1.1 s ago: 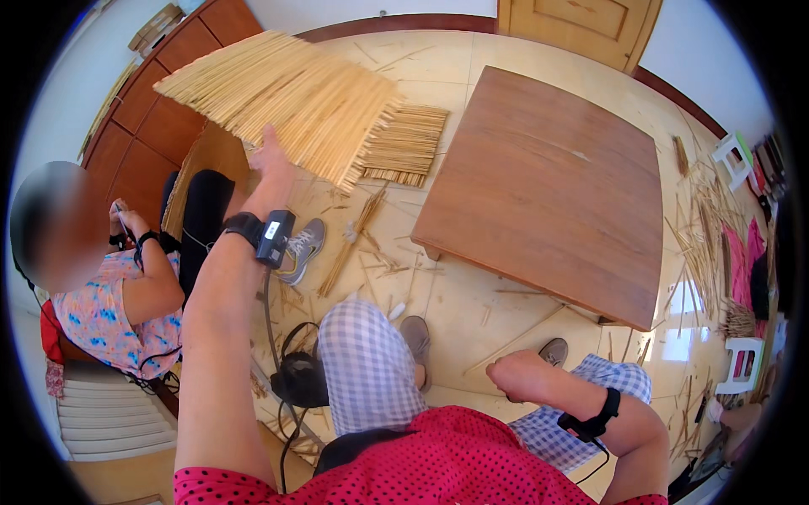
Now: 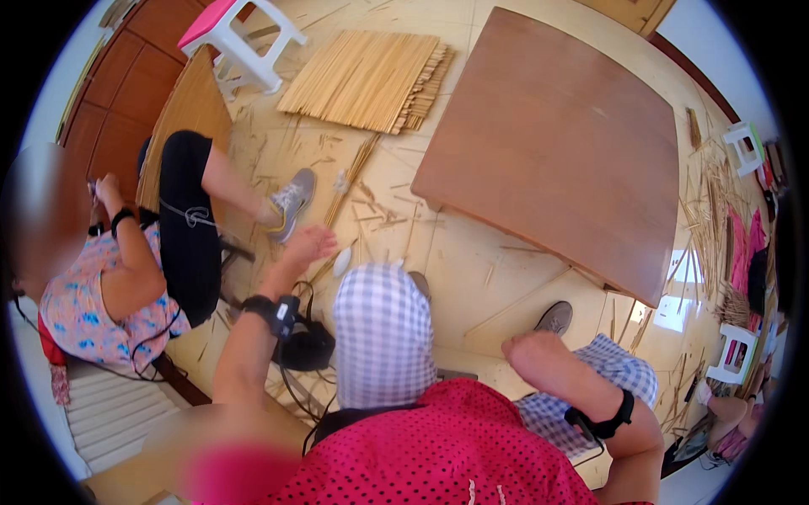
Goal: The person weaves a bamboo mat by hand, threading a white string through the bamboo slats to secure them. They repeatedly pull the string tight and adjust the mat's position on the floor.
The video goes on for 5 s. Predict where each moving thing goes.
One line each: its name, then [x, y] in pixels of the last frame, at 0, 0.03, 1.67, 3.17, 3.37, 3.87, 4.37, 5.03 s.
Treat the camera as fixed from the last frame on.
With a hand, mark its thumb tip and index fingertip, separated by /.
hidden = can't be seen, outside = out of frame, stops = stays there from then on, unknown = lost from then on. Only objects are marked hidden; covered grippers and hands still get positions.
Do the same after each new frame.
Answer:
spool of white string: hidden hidden hidden [386, 270] [375, 265] [454, 269] [480, 268] [504, 268]
left hand: [326, 236]/[330, 236] [330, 253]/[335, 252] unknown
right hand: [518, 358]/[519, 355] [517, 356]/[519, 354] [522, 425]/[528, 423] [546, 409]/[553, 410] [546, 375]/[543, 377] [510, 376]/[513, 375] [524, 375]/[522, 373] [529, 360]/[530, 359]

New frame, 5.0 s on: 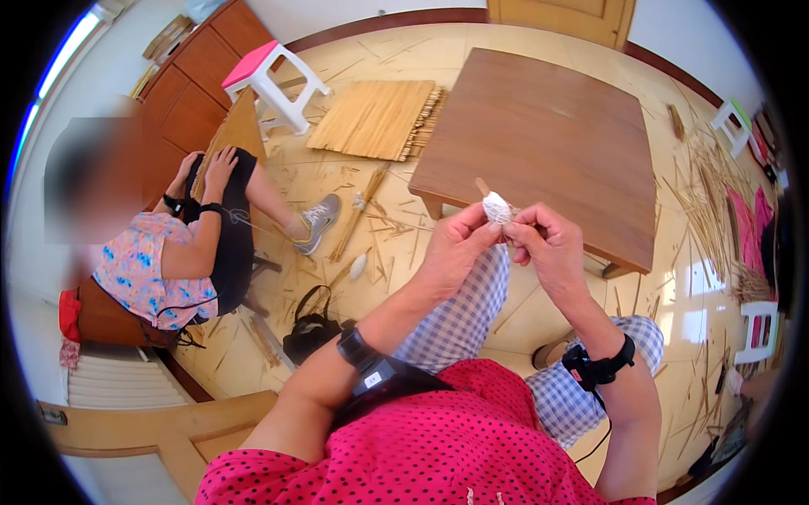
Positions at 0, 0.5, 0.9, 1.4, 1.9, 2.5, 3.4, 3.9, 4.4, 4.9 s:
spool of white string: [497, 210] [359, 246] hidden hidden hidden hidden hidden hidden hidden hidden
left hand: [497, 225]/[508, 209] [361, 250]/[365, 247] [360, 327]/[359, 328] [396, 253]/[402, 248] [506, 273]/[510, 260] [477, 281]/[494, 267] [456, 230]/[452, 242] [398, 303]/[397, 301] [438, 201]/[441, 202] [508, 209]/[497, 218]
right hand: [511, 226]/[513, 229] [522, 233]/[523, 237] [543, 275]/[544, 282] [628, 335]/[635, 335] [631, 363]/[637, 365] [606, 396]/[620, 390] [630, 351]/[636, 354] [666, 350]/[655, 351] [547, 420]/[555, 424] [516, 428]/[516, 435]

